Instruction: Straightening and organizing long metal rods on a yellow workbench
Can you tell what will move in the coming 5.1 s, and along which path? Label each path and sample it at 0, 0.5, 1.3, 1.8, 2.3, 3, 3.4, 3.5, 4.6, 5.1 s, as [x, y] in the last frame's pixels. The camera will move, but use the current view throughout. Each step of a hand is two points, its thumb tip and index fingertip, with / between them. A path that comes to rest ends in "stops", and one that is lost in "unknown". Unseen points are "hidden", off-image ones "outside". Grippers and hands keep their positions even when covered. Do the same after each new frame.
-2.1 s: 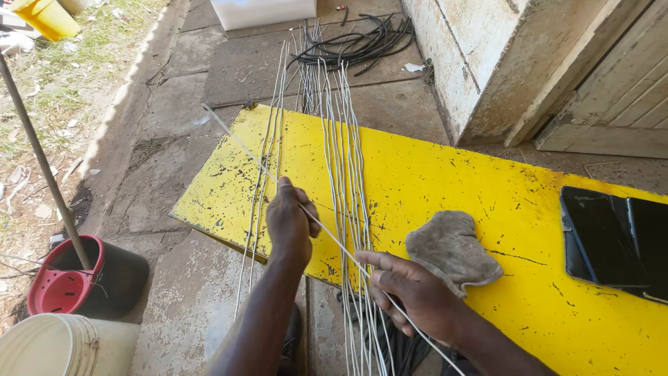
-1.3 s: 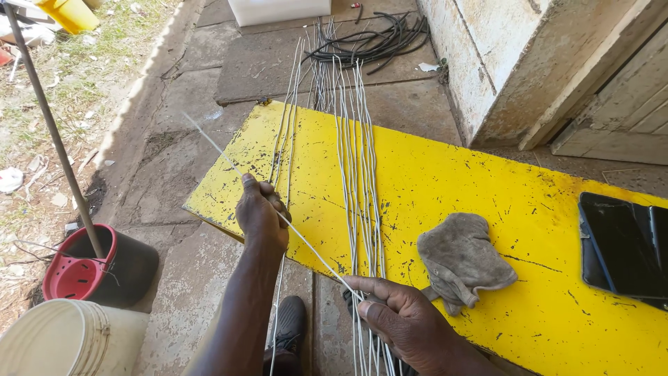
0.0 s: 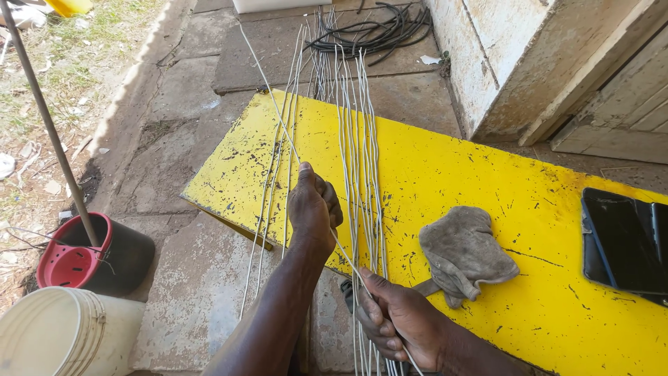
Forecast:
long thin metal rod: [322, 207] [314, 195] [281, 202] [316, 196] [293, 196] [281, 187] [281, 180] [293, 189] [309, 200] [323, 187]
left hand: [303, 165]/[316, 197] [307, 165]/[314, 197] [247, 161]/[269, 186] [298, 164]/[320, 195] [263, 162]/[292, 184] [253, 166]/[286, 185] [254, 164]/[285, 188] [271, 158]/[297, 182] [289, 169]/[309, 186] [324, 174]/[341, 181]
right hand: [363, 270]/[377, 317] [353, 273]/[371, 322] [361, 299]/[339, 308] [372, 273]/[350, 277] [366, 286]/[345, 281] [351, 295]/[333, 288] [347, 301]/[332, 288] [347, 302]/[333, 290] [351, 306]/[345, 267] [336, 314]/[344, 273]

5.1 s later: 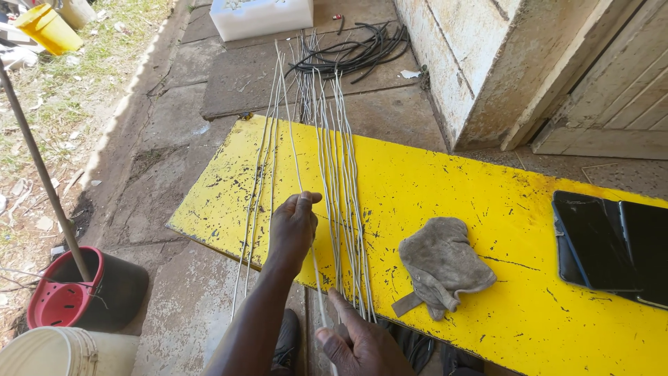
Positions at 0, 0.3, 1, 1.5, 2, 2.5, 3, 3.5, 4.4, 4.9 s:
long thin metal rod: [305, 207] [286, 210] [273, 220] [251, 214] hidden hidden hidden hidden hidden hidden
long thin metal rod: hidden hidden hidden hidden [336, 226] [332, 223] [326, 223] [327, 224] [336, 222] [317, 235]
small bunch of straight metal rods: [257, 202] [257, 202] [250, 212] [247, 212] [242, 216] stops
left hand: [305, 194]/[323, 199] [294, 209]/[285, 200] [278, 225]/[252, 217] [253, 225]/[243, 209] [351, 235]/[335, 245] [335, 235]/[334, 232] [329, 235]/[332, 230] [328, 235]/[329, 233] [335, 217]/[339, 202] [314, 199]/[322, 199]
right hand: [323, 333]/[331, 290] [333, 314]/[329, 300] [358, 284]/[351, 276] [371, 268]/[366, 258] [385, 253]/[380, 246] [370, 293]/[363, 274] [370, 292]/[365, 275] [370, 290]/[365, 277] [352, 281]/[355, 306] [330, 345]/[326, 367]

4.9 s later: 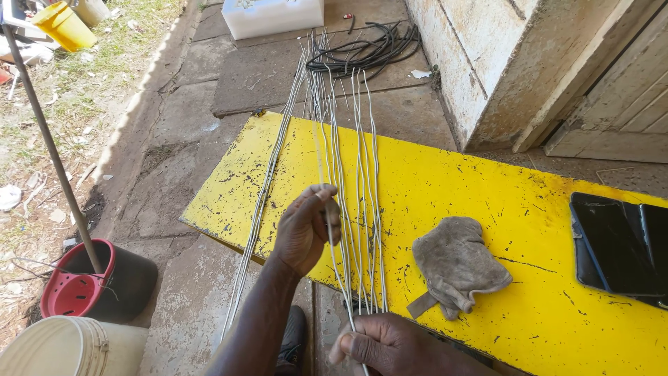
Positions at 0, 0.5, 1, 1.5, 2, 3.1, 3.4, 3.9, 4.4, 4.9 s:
long thin metal rod: [330, 230] [308, 242] [316, 236] [323, 244] [320, 237] [315, 230] [308, 237] [300, 238] [323, 240] [318, 242]
left hand: [328, 194]/[336, 194] [268, 183]/[290, 204] [281, 184]/[304, 204] [275, 185]/[299, 203] [283, 178]/[307, 201] [279, 177]/[303, 189] [255, 175]/[280, 198] [253, 181]/[277, 209] [283, 180]/[305, 205] [278, 186]/[298, 209]
right hand: [342, 340]/[337, 362] [357, 305]/[340, 272] [353, 293]/[339, 263] [350, 297]/[337, 264] [344, 300]/[333, 263] [352, 292]/[336, 264] [355, 295]/[341, 266] [346, 311]/[330, 279] [363, 294]/[339, 264] [351, 305]/[334, 272]

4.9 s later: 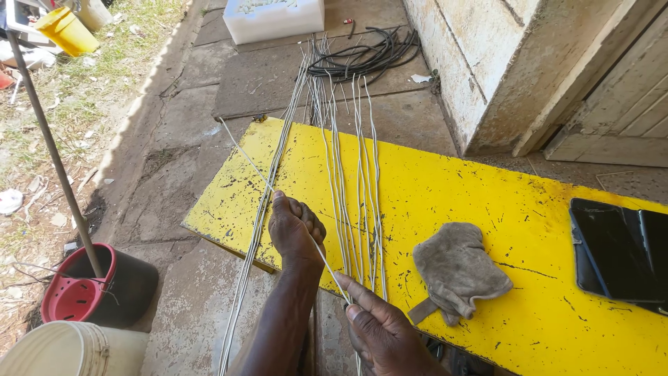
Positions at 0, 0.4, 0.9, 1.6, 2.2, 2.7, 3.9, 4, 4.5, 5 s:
long thin metal rod: [317, 248] [310, 253] [320, 249] [322, 255] [359, 274] [390, 289] [381, 307] [380, 306] [369, 308] [376, 295]
left hand: [277, 192]/[297, 215] [260, 186]/[278, 209] [279, 184]/[298, 205] [286, 186]/[299, 211] [314, 195]/[331, 207] [355, 208]/[364, 234] [309, 188]/[334, 225] [310, 187]/[332, 224] [307, 190]/[326, 230] [318, 180]/[327, 221]
right hand: [350, 311]/[333, 278] [355, 312]/[331, 282] [352, 308]/[333, 274] [348, 306]/[332, 272] [370, 296]/[350, 262] [378, 277]/[368, 241] [363, 287]/[350, 251] [361, 286]/[349, 250] [356, 289]/[342, 253] [366, 285]/[349, 249]

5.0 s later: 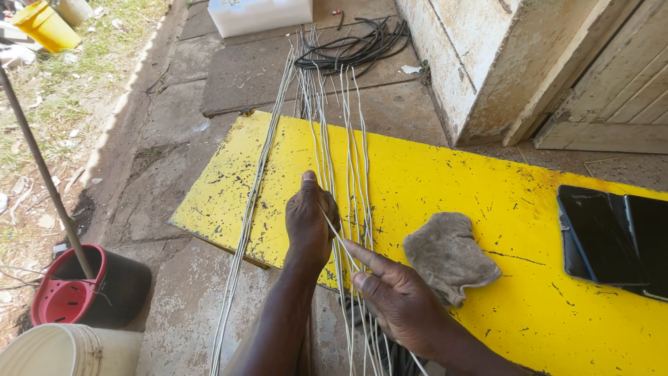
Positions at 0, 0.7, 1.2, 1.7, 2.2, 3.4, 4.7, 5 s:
long thin metal rod: [368, 287] [380, 279] [364, 269] [376, 269] [354, 277] [327, 262] [320, 247] [313, 231]
left hand: [308, 173]/[317, 215] [305, 182]/[334, 214] [269, 180]/[301, 192] [329, 197]/[333, 187] [288, 185]/[302, 214] [242, 184]/[267, 198] [273, 189]/[289, 208] [280, 181]/[298, 204]
right hand: [358, 278]/[341, 242] [367, 269]/[349, 239] [372, 281]/[354, 259] [372, 270]/[357, 251] [362, 297]/[346, 265] [370, 302]/[347, 283] [358, 273]/[373, 315] [357, 272]/[373, 321]

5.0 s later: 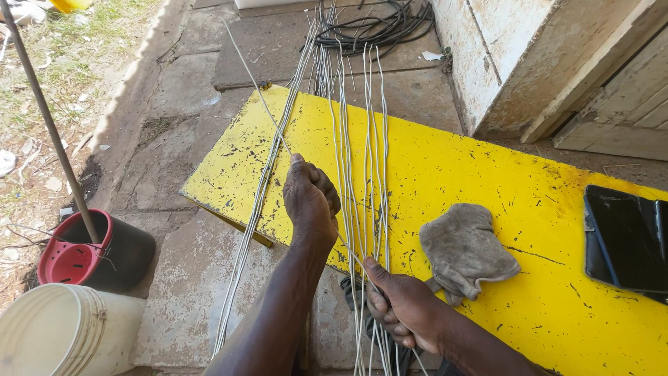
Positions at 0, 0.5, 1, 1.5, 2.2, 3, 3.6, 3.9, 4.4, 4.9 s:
long thin metal rod: [327, 211] [321, 201] [318, 209] [323, 205] [299, 207] [302, 207] [294, 206] [339, 196] [354, 198] [363, 198]
left hand: [296, 157]/[314, 183] [299, 159]/[310, 190] [290, 164]/[303, 194] [299, 163]/[317, 184] [259, 156]/[284, 179] [266, 158]/[287, 183] [266, 152]/[282, 182] [336, 162]/[340, 201] [356, 166]/[354, 205] [369, 173]/[364, 211]
right hand: [368, 257]/[381, 306] [361, 264]/[380, 312] [360, 262]/[380, 310] [361, 257]/[376, 305] [361, 275]/[368, 321] [356, 274]/[370, 322] [359, 275]/[347, 321] [367, 254]/[368, 316] [366, 257]/[374, 329] [366, 258]/[377, 332]

